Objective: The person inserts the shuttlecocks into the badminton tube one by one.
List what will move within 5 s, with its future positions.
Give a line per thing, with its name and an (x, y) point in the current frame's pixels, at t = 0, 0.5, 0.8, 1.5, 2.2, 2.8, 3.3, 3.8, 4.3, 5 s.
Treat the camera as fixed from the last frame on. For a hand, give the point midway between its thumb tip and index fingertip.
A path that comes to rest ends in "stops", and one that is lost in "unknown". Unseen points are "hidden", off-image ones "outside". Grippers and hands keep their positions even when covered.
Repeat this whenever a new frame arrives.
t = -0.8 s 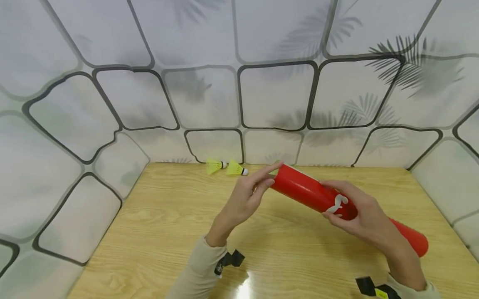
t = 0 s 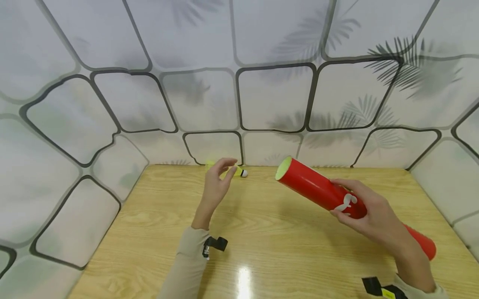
red badminton tube: (349, 204) (345, 200) (345, 201) (343, 202) (340, 202) (329, 202) stops
yellow shuttlecock: (238, 172) (238, 172) (238, 172) (233, 177) (223, 156) (199, 158) (217, 163) (227, 161) (230, 163) (233, 162)
left hand: (237, 164) (233, 167) (236, 171) (235, 174) (231, 157) (234, 160) (250, 168) (259, 172) (261, 173) (264, 172)
right hand: (331, 198) (328, 194) (328, 194) (327, 195) (323, 193) (313, 196) (311, 197) stops

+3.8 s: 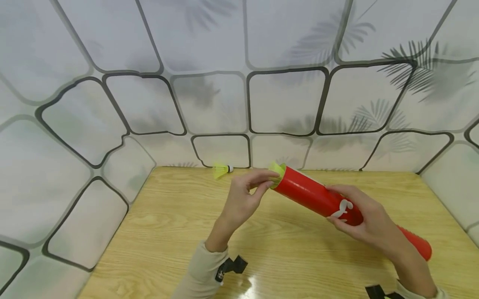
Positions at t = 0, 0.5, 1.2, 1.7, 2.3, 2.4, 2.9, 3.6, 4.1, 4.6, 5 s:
yellow shuttlecock: (222, 170) (222, 170) (222, 170) (222, 170) (222, 170) (222, 170) (222, 170) (229, 174) (235, 167) (232, 162) (241, 162)
left hand: (276, 181) (278, 182) (281, 180) (279, 180) (233, 161) (228, 162) (223, 170) (227, 173) (230, 166) (227, 162) (234, 164)

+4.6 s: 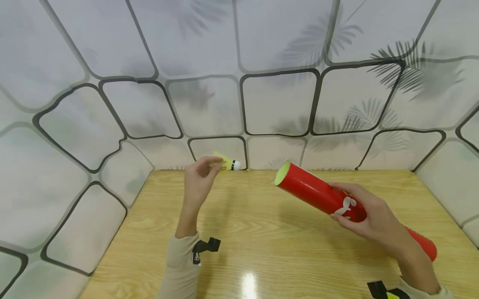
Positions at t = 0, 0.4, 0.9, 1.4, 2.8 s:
yellow shuttlecock: (226, 163) (234, 162) (259, 171) (272, 174) (278, 175)
left hand: (222, 164) (228, 165) (252, 175) (266, 180) (278, 181)

